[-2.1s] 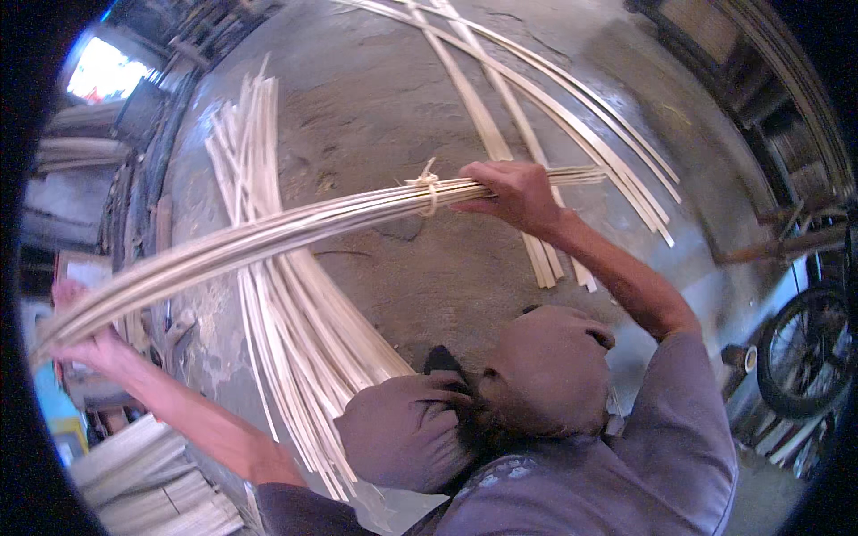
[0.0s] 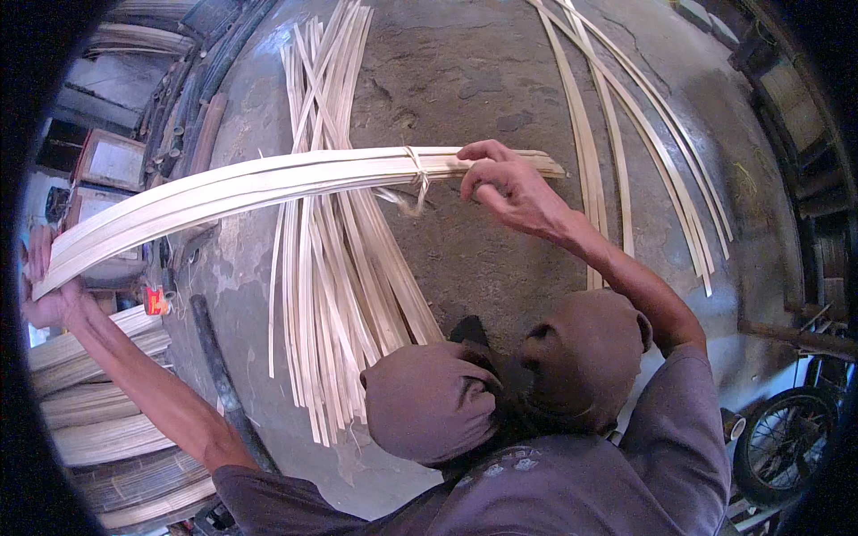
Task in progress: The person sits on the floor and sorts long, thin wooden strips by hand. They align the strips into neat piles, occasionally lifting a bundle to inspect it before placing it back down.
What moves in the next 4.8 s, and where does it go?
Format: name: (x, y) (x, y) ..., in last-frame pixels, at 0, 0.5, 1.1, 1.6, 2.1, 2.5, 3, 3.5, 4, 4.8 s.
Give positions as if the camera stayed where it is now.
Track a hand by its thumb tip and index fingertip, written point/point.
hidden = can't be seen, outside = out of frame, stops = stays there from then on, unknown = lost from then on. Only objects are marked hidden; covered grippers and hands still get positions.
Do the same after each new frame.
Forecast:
bundle of bamboo strips: (255, 185) (255, 187) (277, 203) (270, 213) (273, 158) (267, 160) (226, 207) (281, 180) (347, 95) (475, 85)
bamboo fiber tie: (420, 181) (437, 185) (415, 214) (431, 219) (463, 175) (491, 185) (571, 212) (630, 237) (671, 258) (671, 258)
right hand: (466, 189)/(471, 189) (443, 164)/(444, 186) (458, 246)/(449, 239) (460, 238)/(472, 234) (498, 219)/(492, 229) (472, 125)/(487, 134) (668, 106)/(653, 113) (625, 256)/(658, 190) (601, 336)/(608, 317) (509, 183)/(507, 197)

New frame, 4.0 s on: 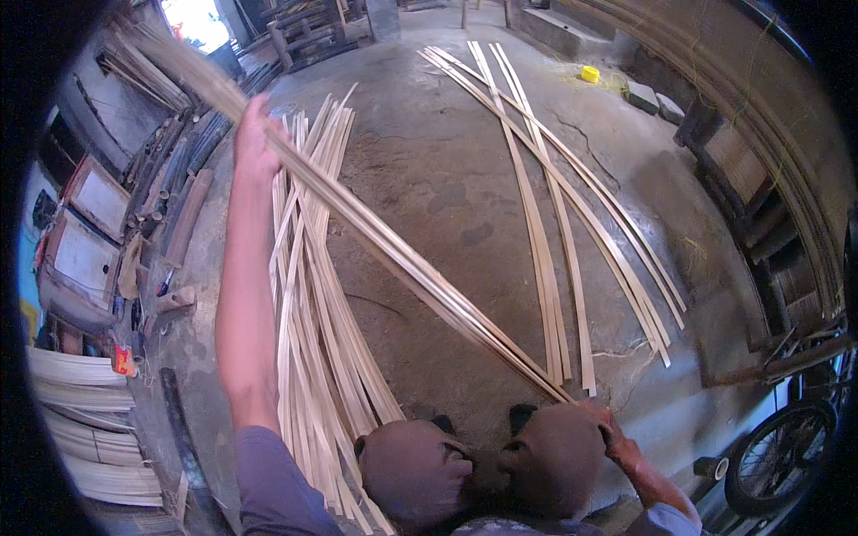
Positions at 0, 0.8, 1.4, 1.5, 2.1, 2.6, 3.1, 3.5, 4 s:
bundle of bamboo strips: (351, 210) (452, 197) (476, 197) (471, 207) (528, 261) (496, 227) stops
single bamboo strip: hidden hidden hidden hidden hidden hidden (480, 246) (441, 242) (434, 237)
left hand: (267, 89)/(272, 105) (475, 270)/(491, 280) (502, 272)/(501, 276) (499, 275)/(498, 281) (487, 309)/(484, 307) (495, 362)/(496, 362) (505, 331)/(509, 328) (463, 340)/(469, 345) (462, 345)/(466, 349)
right hand: (571, 421)/(577, 405) (483, 292)/(481, 305) (496, 380)/(522, 347) (496, 378)/(519, 345) (542, 363)/(552, 341) (545, 360)/(553, 359) (516, 361)/(514, 364) (539, 360)/(549, 336) (538, 364)/(544, 345)

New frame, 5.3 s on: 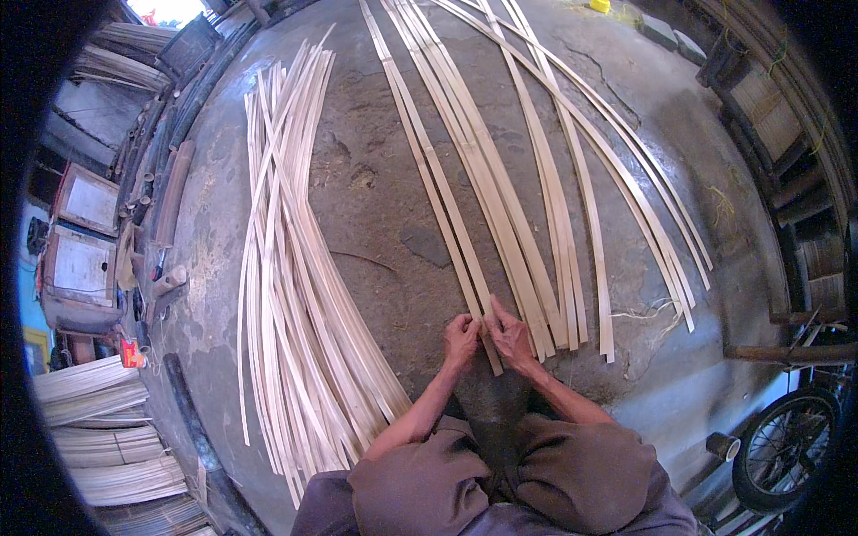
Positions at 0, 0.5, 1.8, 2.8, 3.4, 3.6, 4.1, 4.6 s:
single bamboo strip: (429, 184) (428, 183) (395, 184) (395, 184) (395, 184) (395, 184) (398, 186) (403, 188)
single bamboo strip: hidden hidden hidden (473, 180) (453, 182) (451, 184) (449, 183) (439, 185)
left hand: (479, 318)/(479, 318) (478, 320)/(479, 318) (484, 326)/(462, 297) (481, 316)/(468, 294) (486, 322)/(472, 296) (491, 323)/(478, 298) (460, 310)/(437, 288) (447, 313)/(429, 288)
right hand: (489, 319)/(496, 298) (498, 324)/(503, 301) (523, 318)/(530, 292) (517, 307)/(523, 290) (503, 316)/(509, 299) (501, 317)/(506, 299) (496, 320)/(501, 295) (471, 323)/(476, 303)

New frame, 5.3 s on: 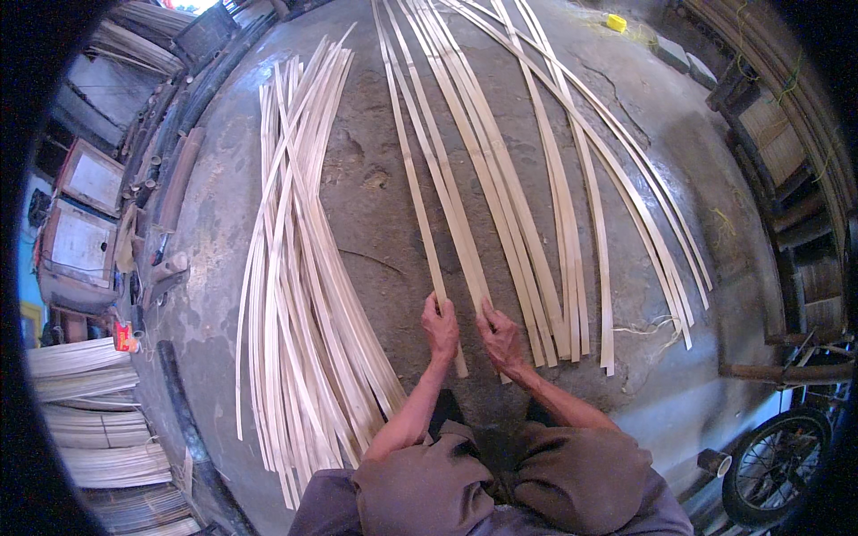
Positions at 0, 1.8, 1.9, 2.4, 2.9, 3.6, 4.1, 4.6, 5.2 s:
single bamboo strip: (454, 192) (453, 201) (450, 198) (455, 197) (457, 202) (459, 199) (461, 200) (461, 200) (496, 185)
left hand: (445, 300)/(441, 291) (454, 321)/(436, 305) (455, 321)/(437, 305) (479, 296)/(463, 276) (477, 299)/(467, 279) (481, 308)/(453, 284) (494, 313)/(483, 280) (480, 307)/(467, 288) (539, 336)/(540, 333)
right hand: (479, 316)/(484, 297) (474, 331)/(475, 312) (480, 330)/(481, 314) (481, 338)/(485, 310) (481, 338)/(484, 309) (490, 340)/(492, 314) (536, 318)/(546, 295) (509, 331)/(511, 315) (535, 268)/(524, 269)

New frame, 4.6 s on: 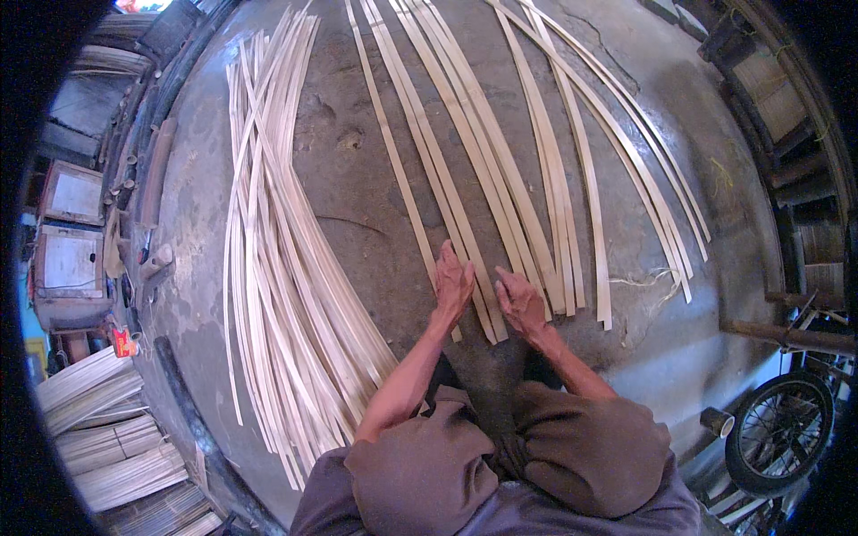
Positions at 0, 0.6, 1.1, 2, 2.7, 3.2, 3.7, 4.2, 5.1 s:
single bamboo strip: (441, 158) (473, 132) (501, 76) (247, 252) (260, 265) (291, 210) (244, 212) (302, 159) (422, 126)
left hand: (468, 263)/(453, 244) (531, 290)/(532, 287) outside/(397, 3) (127, 154)/(135, 149) (129, 170)/(134, 173) (151, 173)/(152, 184) (144, 137)/(160, 126) (180, 32)/(198, 25) (490, 281)/(494, 282)
right hand: (499, 286)/(501, 269) (522, 218)/(511, 220) (601, 315)/(591, 305) (660, 385)/(650, 393) (659, 371)/(663, 369) (700, 341)/(704, 342) (661, 380)/(666, 383) (635, 380)/(641, 370) (445, 191)/(449, 171)

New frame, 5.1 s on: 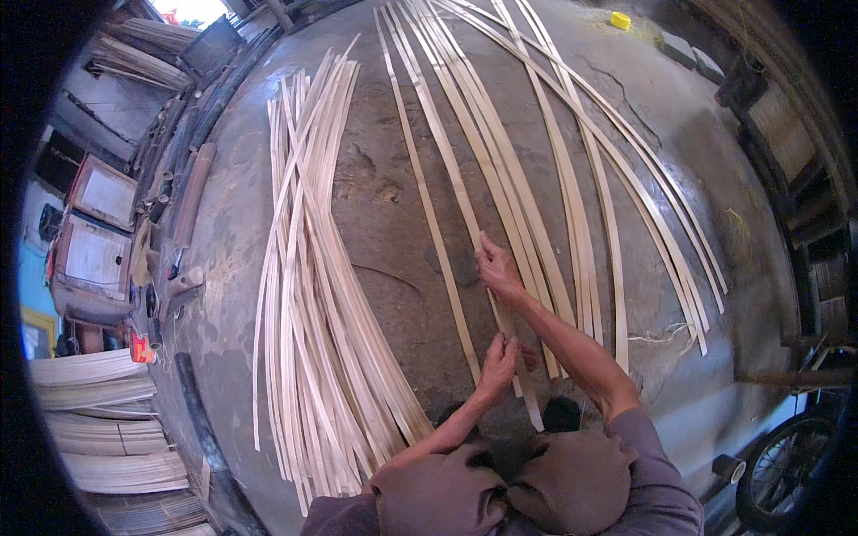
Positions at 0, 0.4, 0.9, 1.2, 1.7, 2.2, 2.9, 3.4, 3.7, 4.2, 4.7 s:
single bamboo strip: (464, 201) (464, 221) (475, 234) (467, 215) stops
single bamboo strip: hidden hidden hidden hidden (498, 203) (484, 202) (445, 209) (433, 215) stops
left hand: (514, 338)/(519, 338) (489, 329)/(485, 319) (493, 322)/(469, 298) (490, 320)/(470, 293) (492, 320)/(480, 292) (486, 317)/(468, 290) (465, 319)/(453, 303) (453, 321)/(454, 319) (460, 318)/(458, 319) (457, 323)/(438, 311) (508, 326)/(494, 297)
right hand: (477, 250)/(481, 231) (499, 296)/(501, 277) (509, 343)/(509, 322) (522, 336)/(527, 314) (538, 334)/(546, 315) (524, 338)/(531, 318) (479, 340)/(484, 318) (472, 351)/(475, 327) (475, 360)/(478, 336) (544, 323)/(554, 302) (540, 334)/(543, 315)

